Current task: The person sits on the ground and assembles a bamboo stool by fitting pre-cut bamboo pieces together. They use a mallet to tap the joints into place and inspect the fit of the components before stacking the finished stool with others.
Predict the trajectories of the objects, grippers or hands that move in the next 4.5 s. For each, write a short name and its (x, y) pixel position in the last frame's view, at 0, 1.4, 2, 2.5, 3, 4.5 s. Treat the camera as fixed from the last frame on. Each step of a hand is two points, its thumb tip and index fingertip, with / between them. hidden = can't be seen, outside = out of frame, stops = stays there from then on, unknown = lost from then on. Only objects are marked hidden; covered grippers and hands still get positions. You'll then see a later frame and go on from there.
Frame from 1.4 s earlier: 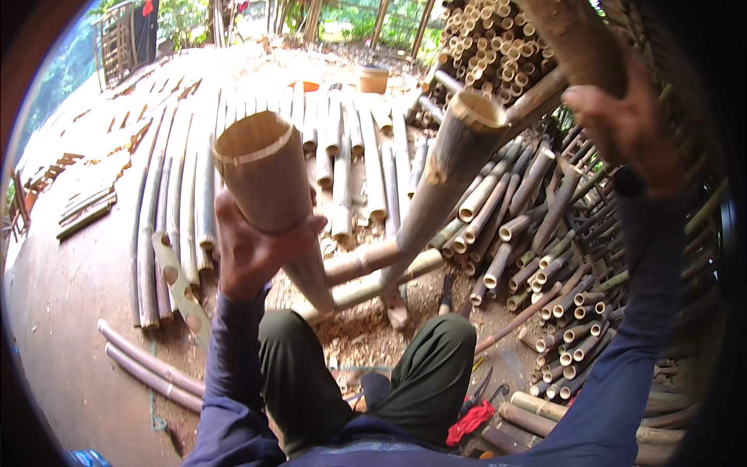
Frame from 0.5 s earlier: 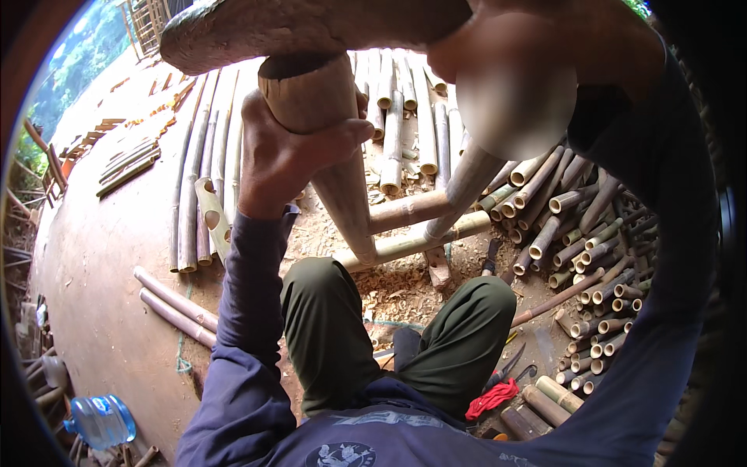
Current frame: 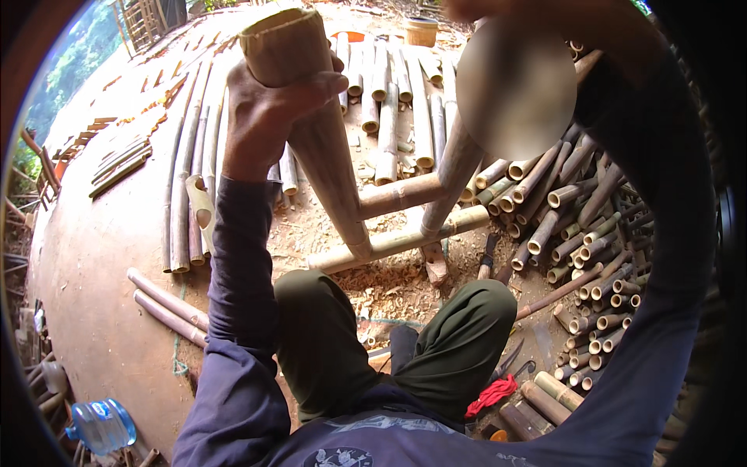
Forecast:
bamboo stool frame: (397, 196) (409, 174) (397, 185) (396, 199) (400, 210) (412, 192)
wooden club mallet: hidden (581, 51) (533, 9) outside (315, 8) (448, 8)
left hand: (332, 87)/(323, 49) (318, 81)/(312, 67) (346, 80)/(336, 65) (364, 94)/(341, 67) (373, 136)/(345, 96) (338, 93)/(320, 79)
right hand: (581, 77)/(557, 20) (603, 120)/(601, 32) (554, 51)/outside unknown

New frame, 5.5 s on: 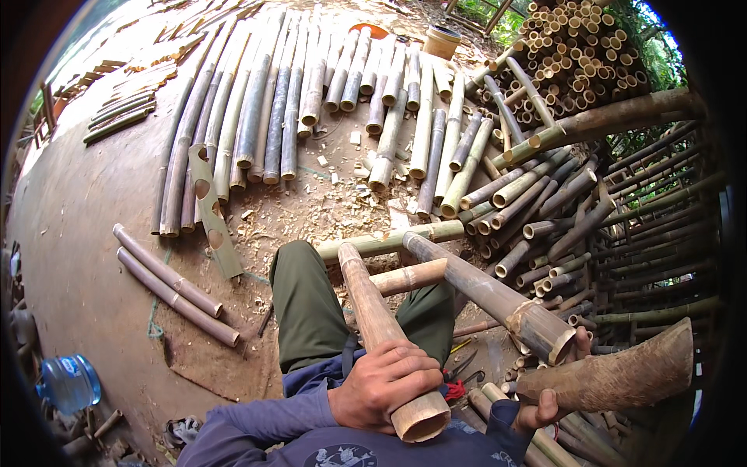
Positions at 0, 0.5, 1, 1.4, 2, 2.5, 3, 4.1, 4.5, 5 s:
bamboo stool frame: (409, 278) (400, 277) (427, 284) (409, 281) (407, 277) (409, 267) (405, 245) (416, 295) (415, 292) (416, 300)
wooden club mallet: (607, 379) (611, 352) (626, 394) (623, 455) (572, 370) (588, 304) (618, 1) (441, 250) (439, 227) (648, 275)
left hand: (432, 411)/(441, 381) (421, 412)/(425, 378) (427, 407)/(432, 378) (422, 409)/(427, 382) (424, 404)/(430, 379) (429, 350)/(428, 304) (406, 193)/(392, 157) (411, 291)/(410, 241) (406, 286)/(404, 234) (420, 394)/(427, 364)
right hand: (549, 391)/(598, 343) (551, 393)/(591, 330) (575, 431)/(611, 396) (579, 435)/(603, 413) (524, 399)/(565, 381) (538, 345)/(586, 322) (564, 130)/(589, 42) (484, 358)/(521, 252) (463, 351)/(500, 254) (595, 380)/(645, 314)

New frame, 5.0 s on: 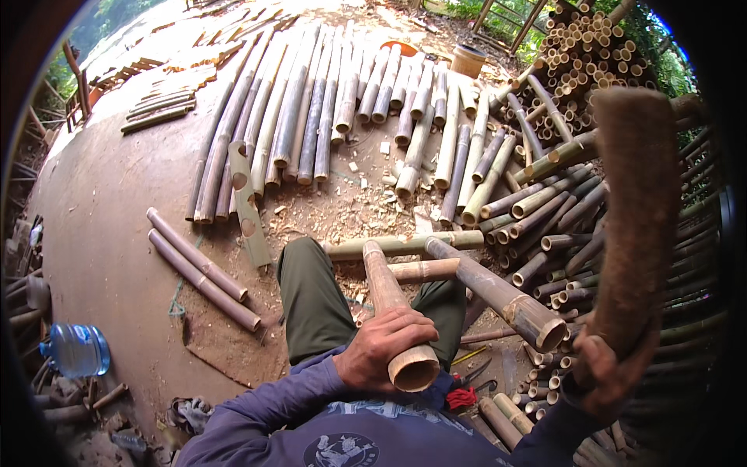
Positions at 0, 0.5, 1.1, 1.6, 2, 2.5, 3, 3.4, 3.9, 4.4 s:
bamboo stool frame: (423, 272) (432, 264) (419, 265) (419, 272) (404, 284) (414, 269) (404, 260) (395, 255) (391, 247) (475, 240)
wooden club mallet: (633, 239) (621, 325) (585, 334) (552, 380) outside (550, 388) (530, 361) (525, 362) (386, 292) (455, 267)
left hand: (424, 365)/(431, 330) (429, 367)/(433, 334) (425, 368)/(426, 339) (439, 364)/(452, 335) (443, 369)/(454, 338) (463, 361)/(478, 324) (439, 358)/(459, 323) (430, 349)/(446, 308) (425, 320)/(431, 268) (427, 291)/(418, 245)
right hand: (592, 341)/(638, 281) (558, 386)/(594, 361) (533, 394)/(566, 368) (493, 404)/(532, 376) (512, 447)/(542, 404) (525, 414)/(565, 367) (506, 423)/(515, 411) (470, 428)/(476, 391) (463, 383)/(493, 335) (453, 348)/(514, 268)

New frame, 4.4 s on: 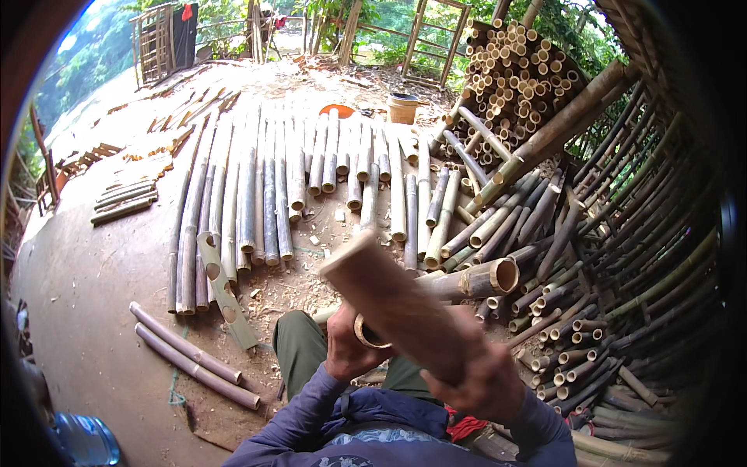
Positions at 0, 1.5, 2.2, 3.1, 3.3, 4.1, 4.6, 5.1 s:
bamboo stool frame: (438, 287) (400, 285) (364, 280) (367, 277) (366, 277) (369, 278) stops
wooden club mallet: (409, 321) hidden (393, 369) stops
green bamboo pole with holes: (221, 292) (221, 292) (221, 292) (229, 295) (243, 289) (360, 119) (411, 143) (412, 160)
left hand: (406, 340)/(389, 304) (347, 226)/(325, 206) (246, 292)/(222, 294) (222, 265)/(181, 261) (235, 268)/(209, 254) (223, 132)/(228, 121) (267, 139)/(278, 128) (267, 158)/(276, 145)
right hand: (435, 382)/(467, 306) (442, 377)/(450, 369) (426, 213)/(431, 198) (433, 207)/(435, 194) (422, 208)/(424, 198) (405, 210)/(412, 195) stops

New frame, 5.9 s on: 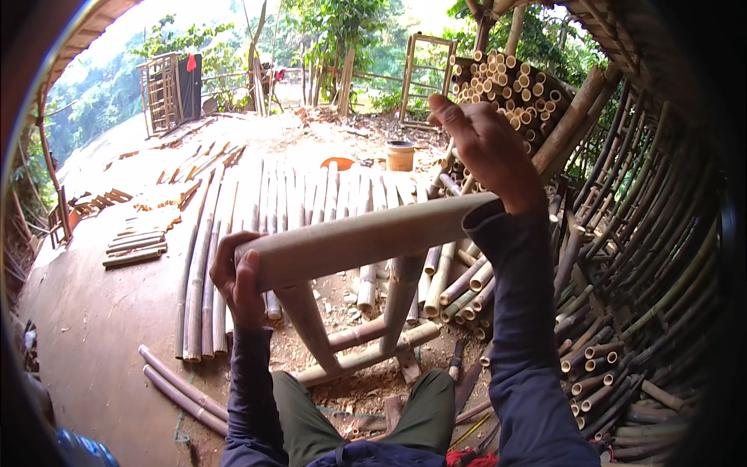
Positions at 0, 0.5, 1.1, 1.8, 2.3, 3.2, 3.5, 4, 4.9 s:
bamboo stool frame: (355, 336) (349, 334) (326, 357) (353, 341) (367, 333) (368, 334) (357, 340) (328, 342) (352, 332)
wooden club mallet: (393, 414) (393, 414) hidden hidden hidden (417, 406) (433, 390) (337, 304) (362, 379)
green bamboo pole with holes: (373, 237) (367, 261) (387, 383) (352, 339) (363, 222) (353, 206) (369, 234) (364, 205) (381, 226)
left hand: (250, 256)/(253, 238) (249, 280)/(252, 256) (333, 454)/(281, 387) (271, 395)/(246, 328) (213, 248)/(231, 231) (192, 252)/(210, 235) (219, 258)/(237, 239) (242, 218)/(254, 215) (253, 254)/(261, 240)
right hand: (435, 105)/(453, 146) (402, 167)/(425, 199) (461, 291)/(475, 310) (441, 230)/(458, 256) (457, 382)/(461, 382) (411, 424)/(409, 425) (437, 425)/(424, 404) (345, 315)/(343, 310) (370, 400)/(371, 380)

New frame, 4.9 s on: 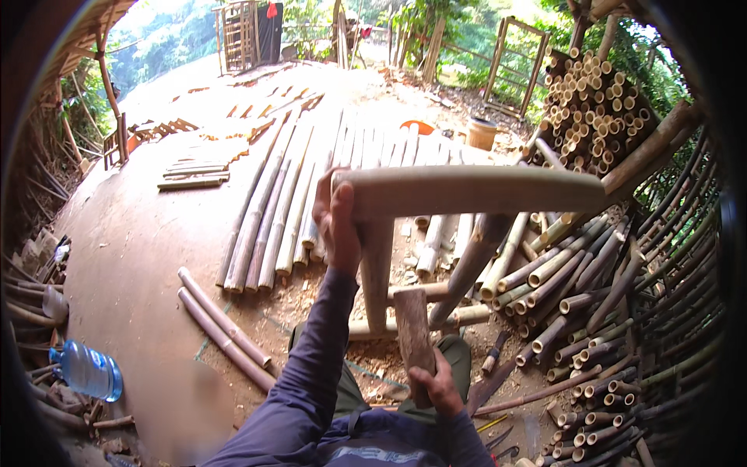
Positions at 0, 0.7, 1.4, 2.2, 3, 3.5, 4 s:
bamboo stool frame: (423, 292) (437, 316) (431, 313) (420, 308) (412, 304) (406, 300) (415, 309)
wooden club mallet: (416, 344) (534, 366) (638, 371) (603, 383) (577, 276) (414, 173) (392, 215)
green bamboo pole with holes: (473, 190) (503, 264) (525, 374) (511, 367) (456, 296) (433, 233) (504, 250)
left hand: (339, 186)/(345, 176) (352, 298)/(339, 246) (350, 407)/(344, 387) (363, 431)/(350, 402) (376, 335)/(346, 262) (368, 244)/(355, 211) (362, 267)/(355, 238)
right hand: (413, 369)/(416, 349) (518, 441)/(549, 368) (602, 424)/(655, 379) (552, 434)/(621, 391) (552, 332)/(601, 267) (446, 247)/(437, 153) (430, 281)/(415, 193)

